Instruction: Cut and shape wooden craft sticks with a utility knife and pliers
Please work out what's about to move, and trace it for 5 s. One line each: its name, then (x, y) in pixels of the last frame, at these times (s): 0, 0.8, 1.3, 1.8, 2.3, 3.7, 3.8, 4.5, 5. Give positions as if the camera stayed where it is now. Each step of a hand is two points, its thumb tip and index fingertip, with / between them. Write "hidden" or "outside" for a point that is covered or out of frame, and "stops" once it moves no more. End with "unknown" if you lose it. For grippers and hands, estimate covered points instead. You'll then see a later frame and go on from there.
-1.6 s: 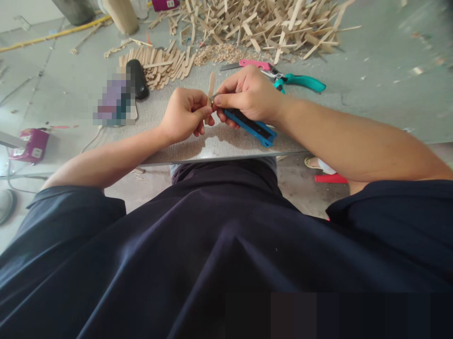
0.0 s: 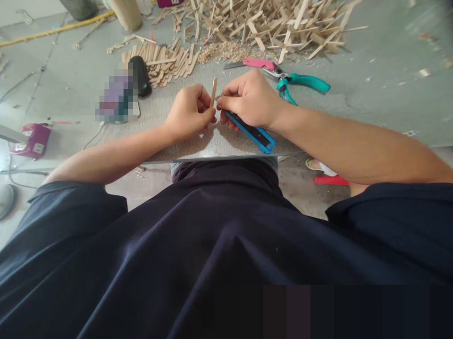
blue and black utility knife: (250, 133) (253, 133) (255, 124) (252, 123) (252, 123) (250, 124) (250, 124) (252, 129) (253, 121)
wooden craft stick: (213, 94) (215, 95) (215, 89) (214, 88) (215, 86) (214, 86) (214, 86) (215, 90) (217, 85)
left hand: (210, 115)/(208, 106) (212, 116)/(209, 107) (221, 108)/(207, 102) (218, 105)/(207, 103) (219, 105)/(210, 103) (218, 103)/(207, 102) (217, 103)/(207, 103) (223, 107)/(208, 106) (221, 103)/(207, 103)
right hand: (214, 106)/(220, 114) (207, 104)/(225, 117) (205, 94)/(222, 109) (206, 94)/(220, 106) (209, 91)/(220, 101) (203, 97)/(222, 107) (203, 97)/(222, 108) (209, 105)/(222, 114) (215, 101)/(221, 109)

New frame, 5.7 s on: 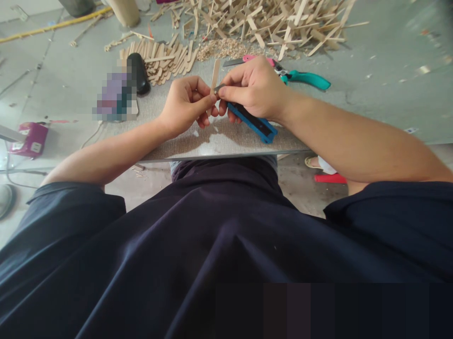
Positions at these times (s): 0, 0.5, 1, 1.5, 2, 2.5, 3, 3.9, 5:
blue and black utility knife: (251, 121) (250, 129) (250, 134) (249, 127) (251, 123) (250, 122) (253, 123) (252, 121) (251, 114)
wooden craft stick: (214, 81) (213, 86) (214, 91) (213, 86) (212, 87) (214, 82) (215, 87) (219, 82) (215, 87)
left hand: (219, 97)/(206, 98) (222, 102)/(206, 103) (217, 109)/(206, 107) (218, 105)/(204, 104) (222, 105)/(204, 106) (217, 100)/(206, 102) (222, 105)/(207, 108) (217, 100)/(211, 104) (216, 104)/(212, 82)
right hand: (216, 96)/(220, 105) (203, 102)/(219, 111) (215, 106)/(221, 117) (208, 101)/(219, 114) (202, 101)/(221, 113) (205, 96)/(223, 107) (212, 104)/(219, 113) (215, 98)/(223, 107) (221, 85)/(224, 93)

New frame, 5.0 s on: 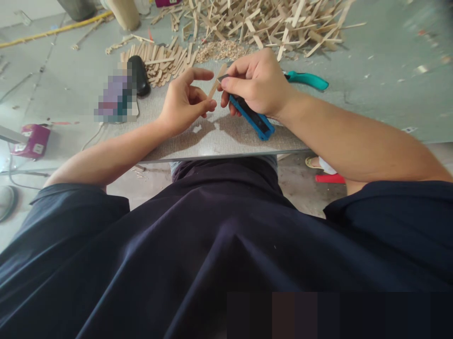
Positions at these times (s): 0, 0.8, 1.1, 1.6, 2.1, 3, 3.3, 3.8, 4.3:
blue and black utility knife: (250, 115) (249, 121) (248, 121) (248, 122) (248, 123) (250, 130) (252, 127) (253, 120) (251, 124)
left hand: (215, 105)/(211, 83) (213, 97)/(206, 96) (215, 98)/(209, 98) (214, 96)/(212, 98) (214, 95)/(210, 97) (221, 104)/(210, 104) (221, 102)/(209, 101) (217, 98)/(209, 98) (213, 97)/(208, 95)
right hand: (220, 86)/(223, 94) (213, 96)/(222, 105) (210, 98)/(220, 105) (210, 98)/(220, 107) (214, 98)/(219, 106) (220, 103)/(221, 112) (219, 99)/(219, 109) (212, 96)/(219, 103) (214, 95)/(220, 103)

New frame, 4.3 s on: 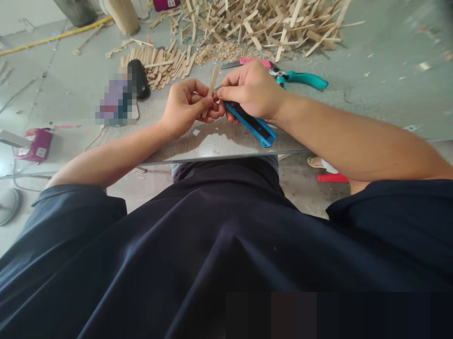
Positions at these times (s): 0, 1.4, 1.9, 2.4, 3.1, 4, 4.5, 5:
wooden craft stick: (212, 84) (213, 90) (213, 89) (213, 88) (208, 80) (101, 36) (102, 71) (108, 78)
left hand: (212, 98)/(207, 97) (220, 105)/(209, 105) (219, 105)/(208, 103) (216, 104)/(208, 102) (213, 93)/(199, 91) (103, 55)/(105, 50) (122, 85)/(116, 87) (99, 85)/(110, 96)
right hand: (213, 96)/(219, 105) (218, 103)/(219, 113) (217, 102)/(220, 112) (207, 100)/(220, 110) (202, 87)/(216, 101) stops

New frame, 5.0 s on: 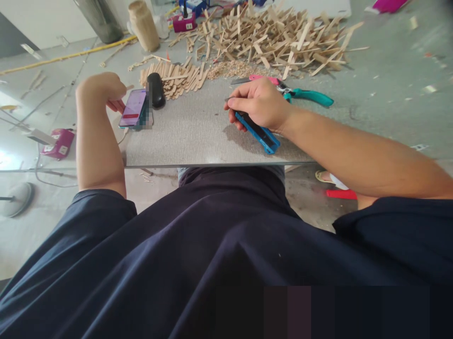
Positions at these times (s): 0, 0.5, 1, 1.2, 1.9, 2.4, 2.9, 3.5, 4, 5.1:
blue and black utility knife: (256, 131) (255, 131) (260, 114) (249, 121) (257, 124) (259, 115) (262, 118) (265, 108) (262, 119) (263, 125)
wooden craft stick: (130, 88) (135, 60) (230, 82) (227, 83) (231, 88) (233, 90) (232, 86) stops
left hand: (121, 94)/(130, 103) (134, 76)/(139, 78) (225, 85)/(224, 94) (226, 90)/(224, 102) (229, 94)/(228, 108) (230, 99)/(229, 114) stops
right hand: (216, 101)/(227, 111) (217, 100)/(228, 109) (236, 69)/(245, 92) (227, 83)/(236, 96) (228, 98)/(236, 104) (234, 82)/(240, 95) (228, 92)/(238, 106) (241, 77)/(243, 89) (236, 89)/(237, 103) (230, 94)/(236, 108)

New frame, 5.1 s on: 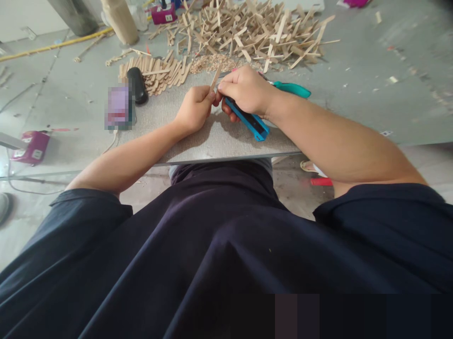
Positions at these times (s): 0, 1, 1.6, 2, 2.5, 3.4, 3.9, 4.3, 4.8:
left hand: (215, 93)/(212, 106) (214, 97)/(214, 110) (215, 101)/(215, 112) (214, 103)/(217, 115) (213, 102)/(212, 114) (219, 98)/(215, 113) (217, 96)/(217, 114) (217, 98)/(217, 115) (215, 93)/(217, 111)
right hand: (212, 89)/(218, 103) (213, 95)/(219, 108) (219, 98)/(223, 109) (218, 101)/(222, 111) (207, 95)/(220, 107) (211, 96)/(218, 112) (214, 95)/(219, 111) (214, 97)/(219, 113) (218, 90)/(222, 105)

